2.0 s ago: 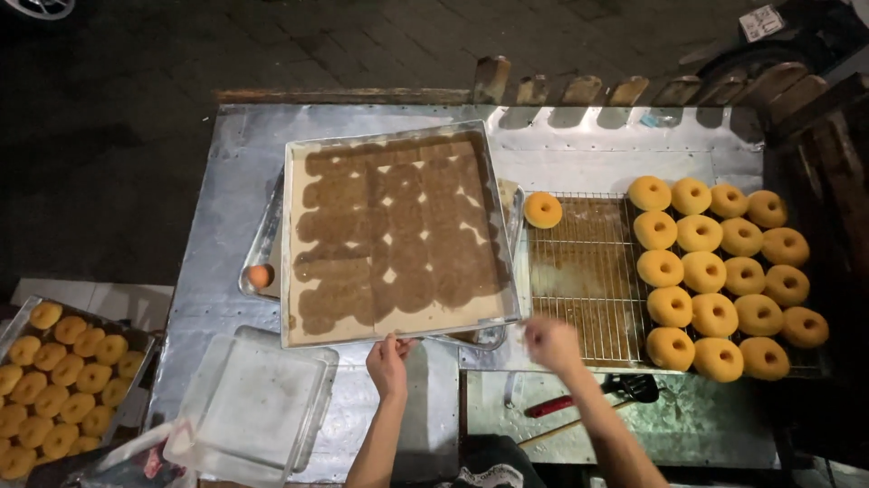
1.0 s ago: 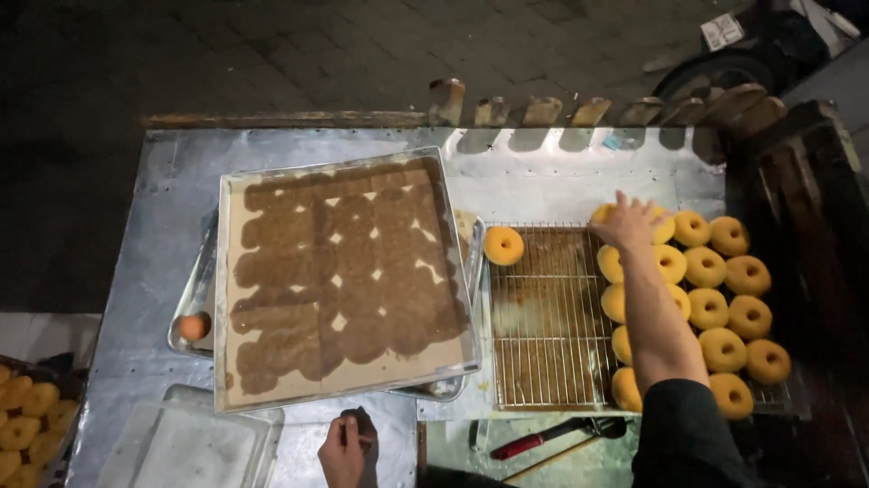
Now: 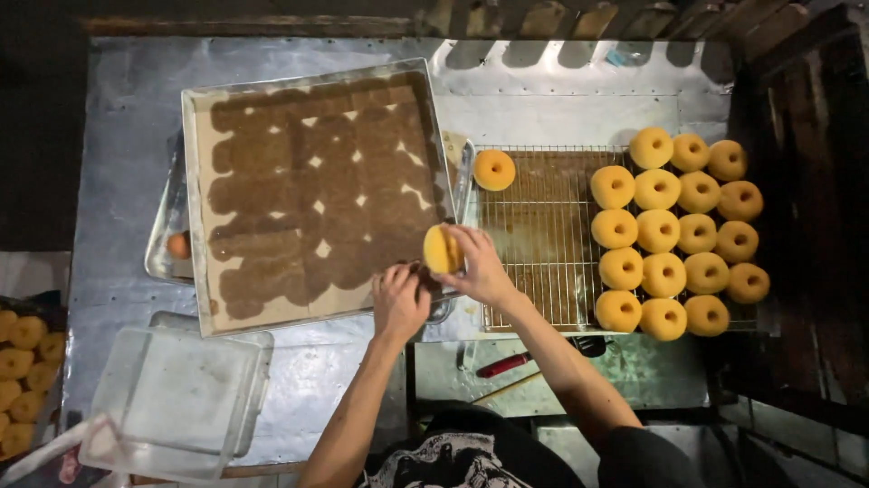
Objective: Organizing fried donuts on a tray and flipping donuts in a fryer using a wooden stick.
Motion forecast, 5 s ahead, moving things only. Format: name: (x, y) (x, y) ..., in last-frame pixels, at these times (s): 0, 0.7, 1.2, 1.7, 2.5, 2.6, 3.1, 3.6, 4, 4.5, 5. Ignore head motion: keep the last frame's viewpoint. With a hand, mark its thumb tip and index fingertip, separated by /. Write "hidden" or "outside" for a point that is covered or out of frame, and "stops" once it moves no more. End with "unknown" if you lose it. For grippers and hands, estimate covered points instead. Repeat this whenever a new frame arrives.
golden fried donut: (441, 249) (434, 264) (434, 276) stops
golden fried donut: (612, 187) (612, 187) (610, 187) (475, 190) (426, 230) stops
golden fried donut: (614, 228) (614, 228) (614, 228) (614, 228) (608, 227) (605, 222) (408, 183) (418, 187) stops
golden fried donut: (621, 268) (621, 268) (621, 268) (621, 268) (621, 268) (621, 268) (621, 268) (621, 268) (615, 264) (419, 152) (411, 148)
left hand: (424, 287)/(422, 275) (427, 286)/(419, 283) (413, 262)/(410, 245) (410, 258)/(409, 247) (406, 238)/(397, 223) (404, 238)/(395, 223) (397, 242)/(390, 230) (401, 244)/(395, 230) (394, 240)/(390, 227) (381, 224)/(377, 210) (381, 242)/(377, 225)
right hand: (435, 284)/(442, 232) (435, 293)/(431, 240) (597, 205)/(624, 165) (476, 220)/(476, 175) (596, 244)/(609, 208) (591, 242)/(607, 205) (409, 210)/(404, 161) (552, 242)/(576, 203) (600, 279)/(618, 241) (416, 181)/(414, 130) (493, 219)/(503, 178)

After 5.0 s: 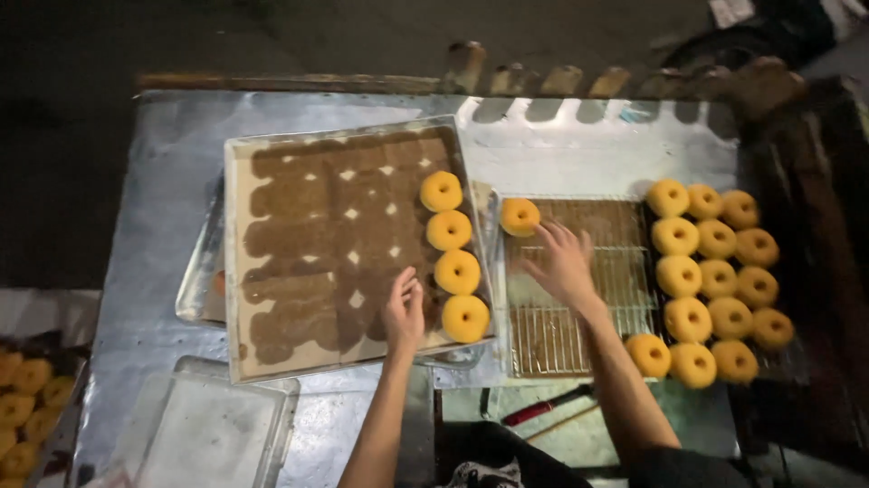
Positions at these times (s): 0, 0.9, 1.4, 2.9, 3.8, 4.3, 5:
golden fried donut: (648, 357) (544, 223) (426, 162) stops
golden fried donut: (519, 217) (519, 217) (519, 217) (519, 217) (519, 217) (519, 217) (671, 305)
left hand: (415, 285)/(409, 268) (410, 305)/(411, 287) (415, 315)/(419, 298) (539, 345)/(543, 334) (566, 345)/(571, 336) (584, 362)/(592, 354) (574, 387)/(582, 377)
right hand: (522, 264)/(531, 224) (565, 211)/(545, 194) (456, 177)/(459, 146) (743, 232)/(769, 205) (796, 262)/(791, 276) (805, 321)/(812, 329) (655, 309)/(673, 290)

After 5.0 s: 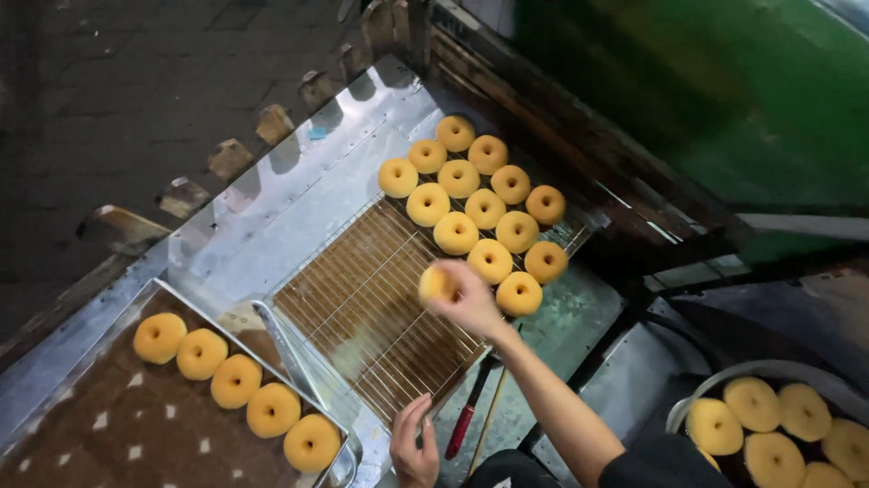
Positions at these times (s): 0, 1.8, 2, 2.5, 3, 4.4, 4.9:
golden fried donut: (437, 285) (577, 235) stops
long wooden stick: (487, 420) (497, 421) (526, 483) outside outside outside outside
black slotted spatula with red handle: (478, 386) outside outside outside outside outside outside
left hand: (427, 417)/(430, 400) (468, 481)/(467, 481) outside outside outside outside outside
right hand: (434, 295)/(439, 263) outside outside outside outside outside outside

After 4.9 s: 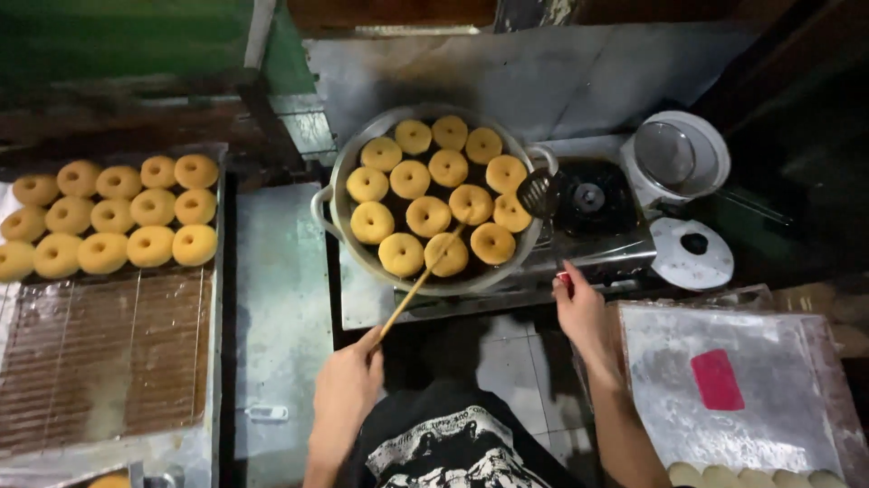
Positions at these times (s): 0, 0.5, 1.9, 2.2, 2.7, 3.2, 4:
long wooden stick: (424, 275) (432, 263) (358, 281) (354, 282) (391, 273) (394, 270) (418, 254)
black slotted spatula with red handle: (550, 235) (542, 234) (483, 284) (480, 286) (518, 272) (513, 282) (539, 251)
left hand: (372, 355)/(382, 331) (378, 327)/(387, 308) (294, 339)/(309, 328) (287, 341)/(304, 328) (338, 319)/(342, 318) (341, 311)/(350, 307) (363, 291)/(369, 292)
right hand: (559, 280)/(564, 263) (546, 279)/(555, 260) (492, 334)/(500, 308) (490, 336)/(498, 312) (518, 327)/(530, 305) (512, 338)/(522, 318) (535, 299)/(547, 279)

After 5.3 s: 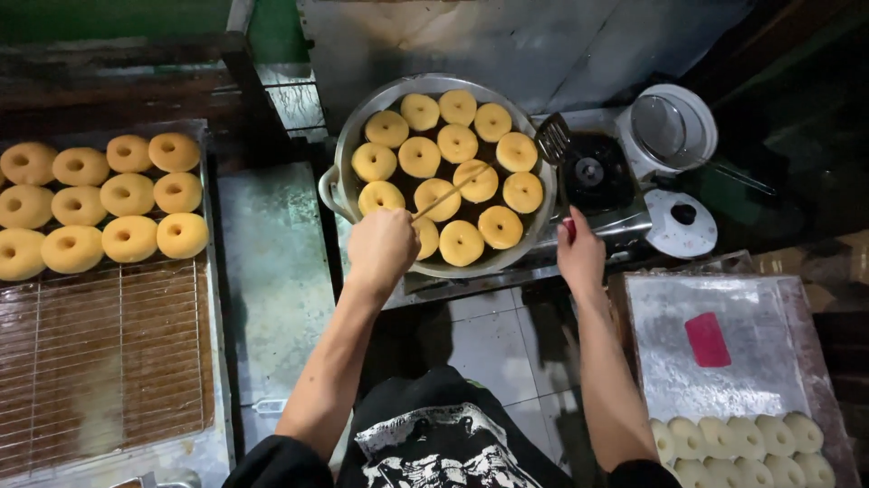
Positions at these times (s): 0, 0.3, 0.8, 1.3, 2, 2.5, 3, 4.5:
long wooden stick: (449, 192) (454, 185) (472, 185) (469, 184) (423, 180) (371, 234) (371, 216) (374, 219)
black slotted spatula with red handle: (561, 183) (554, 172) (549, 177) (548, 177) (566, 200) (567, 247) (572, 249) (569, 257)
left hand: (405, 235)/(402, 236) (416, 217)/(412, 220) (429, 214)/(427, 214) (426, 216)/(424, 217) (377, 242)/(380, 244) (343, 334)/(349, 319) (354, 318)/(357, 302) (351, 322)/(362, 315)
right hand: (560, 228)/(571, 210) (552, 218)/(562, 200) (547, 216)/(557, 201) (545, 219)/(553, 201) (559, 243)/(572, 229) (555, 296)/(567, 282) (558, 297)/(570, 283) (561, 301)/(575, 291)

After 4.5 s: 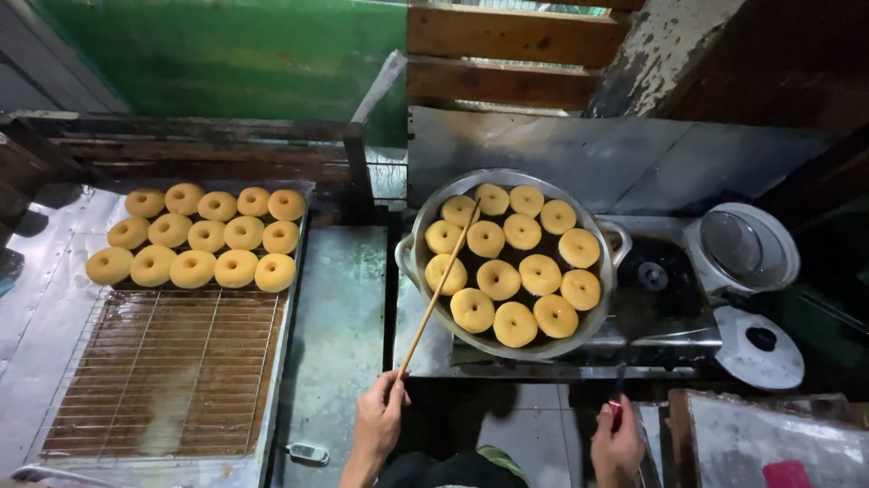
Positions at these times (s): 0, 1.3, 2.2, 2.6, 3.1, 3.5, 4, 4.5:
long wooden stick: (439, 289) (450, 283) (452, 294) (470, 288) (518, 308) (507, 310) (472, 333) (474, 331)
black slotted spatula with red handle: (623, 359) (622, 365) (625, 367) (629, 369) (627, 363) (622, 358) (611, 354) (594, 355)
left hand: (400, 381)/(411, 376) (404, 373)/(413, 369) (406, 377)/(416, 373) (419, 375)/(426, 367) (447, 381)/(457, 361) (440, 379)/(450, 368) (406, 386)/(409, 376) (408, 370)/(408, 366)
right hand: (611, 404)/(628, 397) (612, 406)/(626, 400) (610, 410)/(628, 402) (611, 410)/(627, 401) (606, 408)/(621, 394) (603, 403)/(620, 393) (607, 416)/(622, 388) (598, 416)/(607, 385)

